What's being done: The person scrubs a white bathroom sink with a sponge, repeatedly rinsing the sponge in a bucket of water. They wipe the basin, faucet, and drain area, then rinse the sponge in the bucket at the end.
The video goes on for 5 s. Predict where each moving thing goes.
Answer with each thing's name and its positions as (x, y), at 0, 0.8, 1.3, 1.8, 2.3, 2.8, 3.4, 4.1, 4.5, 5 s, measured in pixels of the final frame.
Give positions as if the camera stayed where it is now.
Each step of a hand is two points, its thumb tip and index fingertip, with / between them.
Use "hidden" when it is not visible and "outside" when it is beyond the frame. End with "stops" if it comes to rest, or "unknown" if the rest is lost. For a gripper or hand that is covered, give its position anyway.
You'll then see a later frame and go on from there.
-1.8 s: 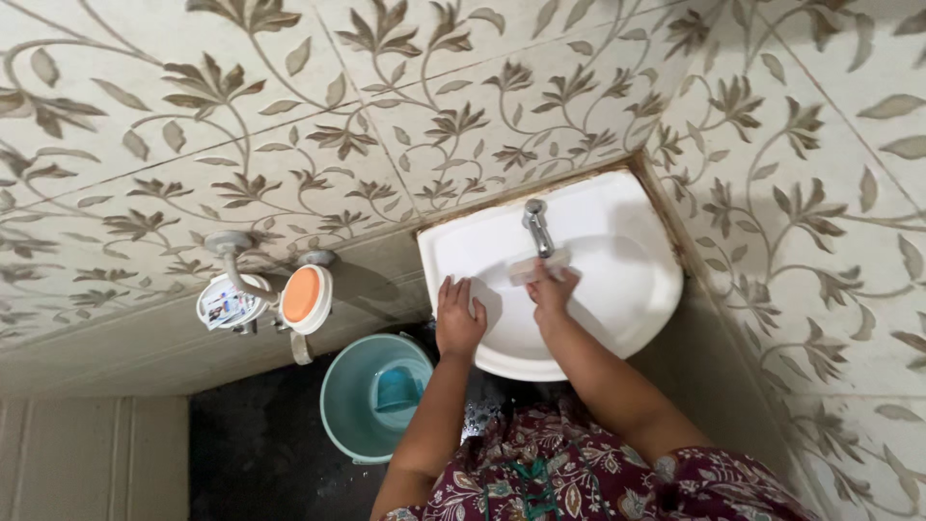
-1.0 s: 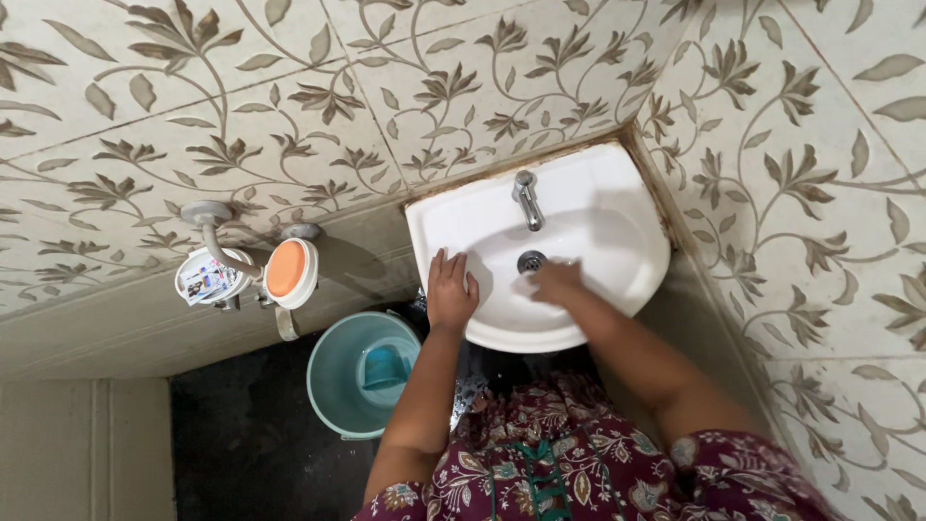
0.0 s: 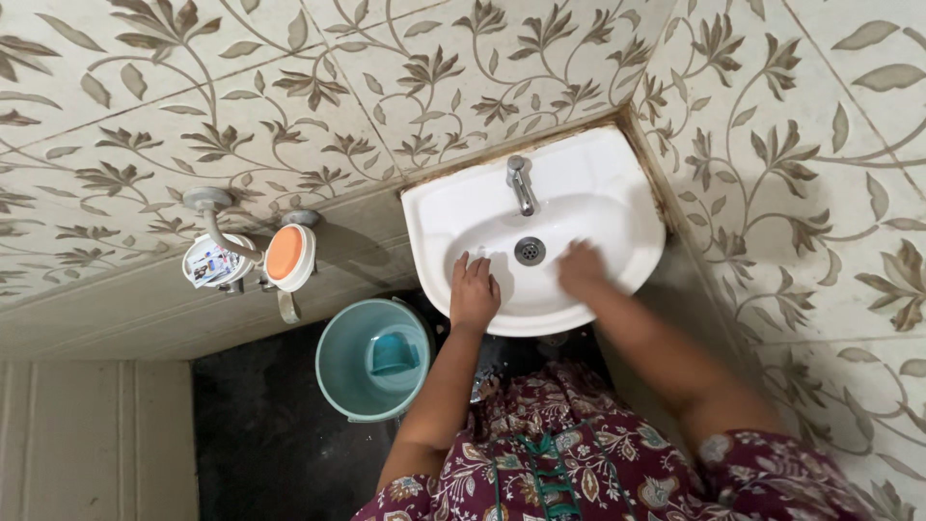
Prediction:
white rectangular scrubbing sponge: (521, 276) (538, 256) (530, 263) (522, 256) (519, 260) (528, 254) (515, 261) (546, 249) (507, 261) (508, 258)
right hand: (561, 268)/(562, 255) (544, 275)/(538, 258) (531, 283)/(527, 258) (510, 279)/(518, 243) (499, 286)/(511, 248) (515, 280)/(528, 240) (505, 285)/(514, 247) (531, 279)/(540, 240) (501, 288)/(503, 246) (501, 288)/(500, 247)

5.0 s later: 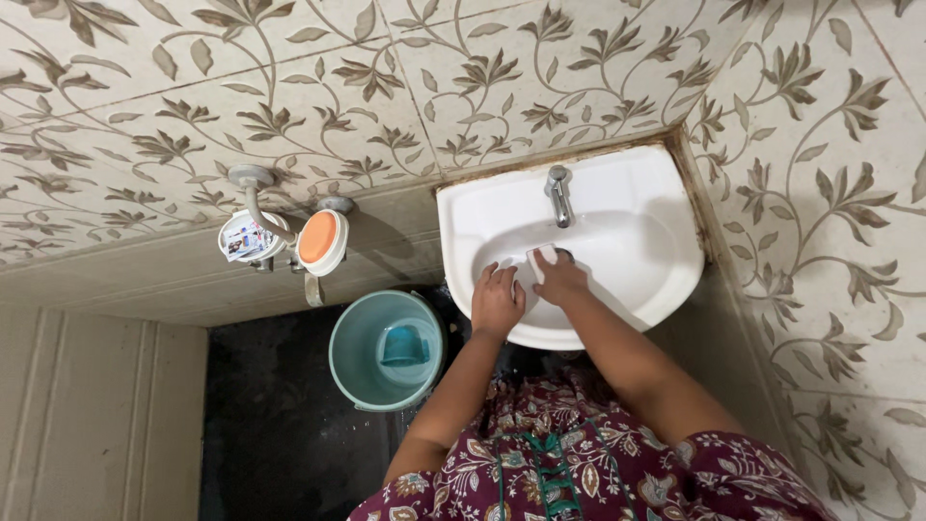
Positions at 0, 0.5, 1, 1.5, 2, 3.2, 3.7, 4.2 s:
white rectangular scrubbing sponge: (544, 260) (554, 260) (594, 248) (592, 249) (565, 264) (504, 277) (506, 284) (523, 294)
left hand: (516, 284)/(515, 270) (517, 282)/(516, 270) (520, 279)/(518, 269) (517, 279)/(515, 268) (511, 282)/(511, 266) (465, 286)/(462, 273) (453, 287)/(449, 276) (444, 287)/(441, 276)
right hand: (534, 290)/(537, 249) (540, 287)/(549, 246) (579, 277)/(589, 238) (579, 278)/(586, 239) (555, 290)/(560, 251) (504, 291)/(509, 260) (507, 299)/(506, 268) (533, 318)/(509, 282)

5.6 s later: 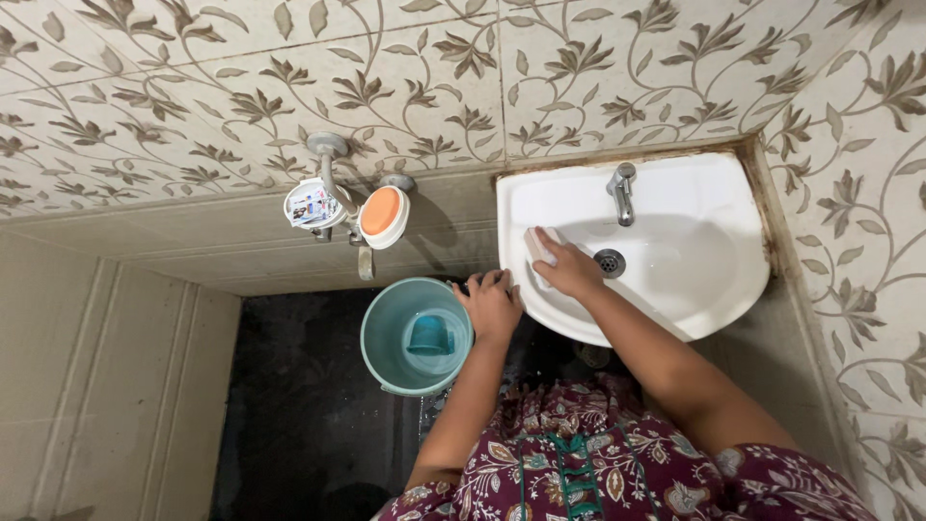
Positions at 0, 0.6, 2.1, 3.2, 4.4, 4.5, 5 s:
white rectangular scrubbing sponge: (543, 243) (547, 235) (545, 270) (550, 238) (565, 236) (595, 224) (558, 239)
left hand: (515, 290)/(507, 275) (513, 291)/(506, 277) (514, 273)/(498, 251) (504, 280)/(487, 258) stops
right hand: (534, 270)/(537, 232) (535, 258)/(539, 220) (539, 292)/(532, 250) (545, 256)/(549, 215) (558, 256)/(563, 214) (566, 251)/(582, 211) (558, 259)/(561, 219)

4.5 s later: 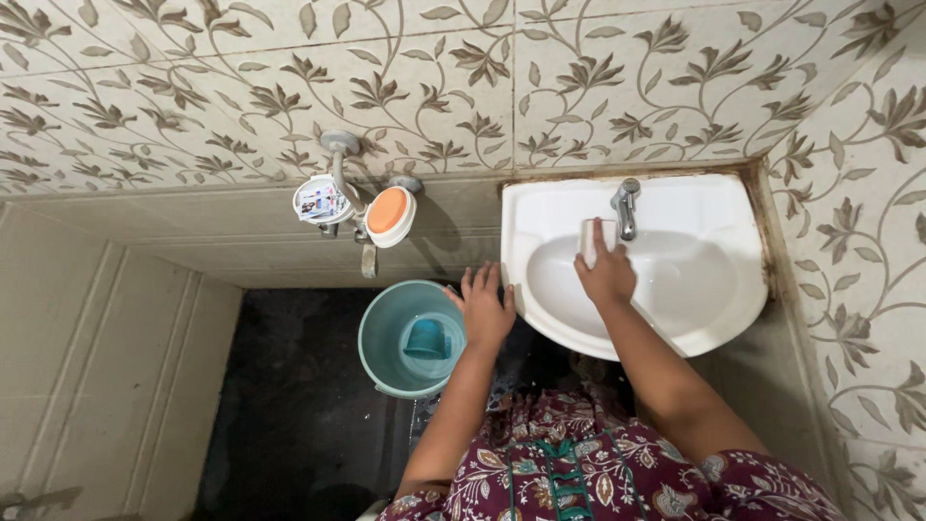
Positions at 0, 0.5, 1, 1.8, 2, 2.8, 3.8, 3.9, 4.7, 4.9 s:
white rectangular scrubbing sponge: (598, 239) (561, 251) (595, 239) (589, 239) (564, 254) (568, 232) (531, 238) (525, 261) (534, 268) (576, 242)
right hand: (568, 263)/(586, 225) (560, 271)/(565, 231) (568, 264)/(584, 224) (564, 267)/(578, 224) (556, 281)/(555, 238) (550, 259)/(558, 216) (529, 269)/(517, 228) (528, 289)/(509, 250) (534, 295)/(523, 253) (556, 266)/(571, 224)

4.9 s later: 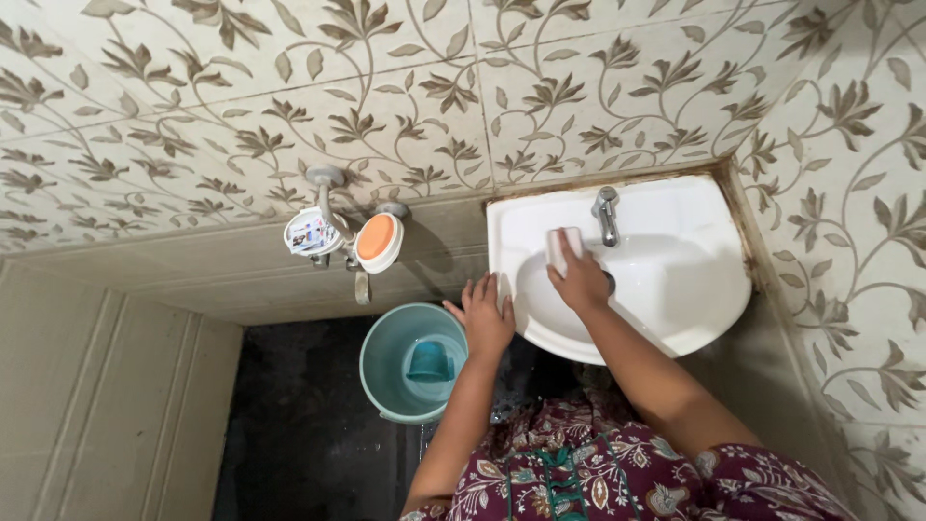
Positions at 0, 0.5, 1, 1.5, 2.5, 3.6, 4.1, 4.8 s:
white rectangular scrubbing sponge: (564, 246) (583, 250) (627, 253) (656, 246) (677, 236) (690, 203) (707, 212) (719, 252)
left hand: (508, 302)/(493, 277) (513, 305)/(499, 280) (499, 309)/(484, 284) (528, 306)/(513, 279) (547, 305)/(536, 277) (556, 309)/(545, 279) stops
right hand: (547, 271)/(558, 229) (581, 281)/(570, 242) (652, 268)/(610, 248) (633, 274)/(651, 227) (653, 261)/(675, 223) (666, 225)/(686, 188) (683, 232)/(709, 196) (693, 272)/(721, 239)

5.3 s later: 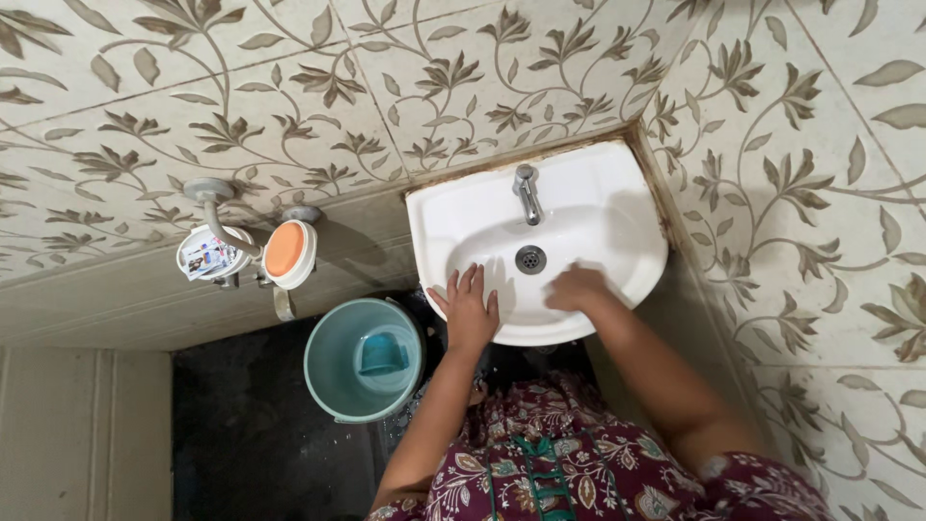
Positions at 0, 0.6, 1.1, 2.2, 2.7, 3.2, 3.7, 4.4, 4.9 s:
white rectangular scrubbing sponge: (556, 288) (565, 260) (571, 240) (526, 259) (492, 268) (566, 270) (491, 288) (489, 291) (498, 297)
left hand: (494, 295)/(479, 268) (489, 298)/(475, 270) (486, 299)/(471, 270) (476, 306)/(461, 277) (459, 298)/(447, 272) (463, 294)/(450, 268) (465, 294)/(454, 266) (461, 286)/(452, 265) (413, 279)/(416, 263)
right hand: (549, 304)/(551, 285) (519, 304)/(523, 278) (567, 260)/(563, 238) (521, 281)/(519, 246) (478, 283)/(485, 251) (559, 289)/(562, 266) (488, 299)/(481, 279) (488, 304)/(485, 283) (497, 321)/(486, 290)

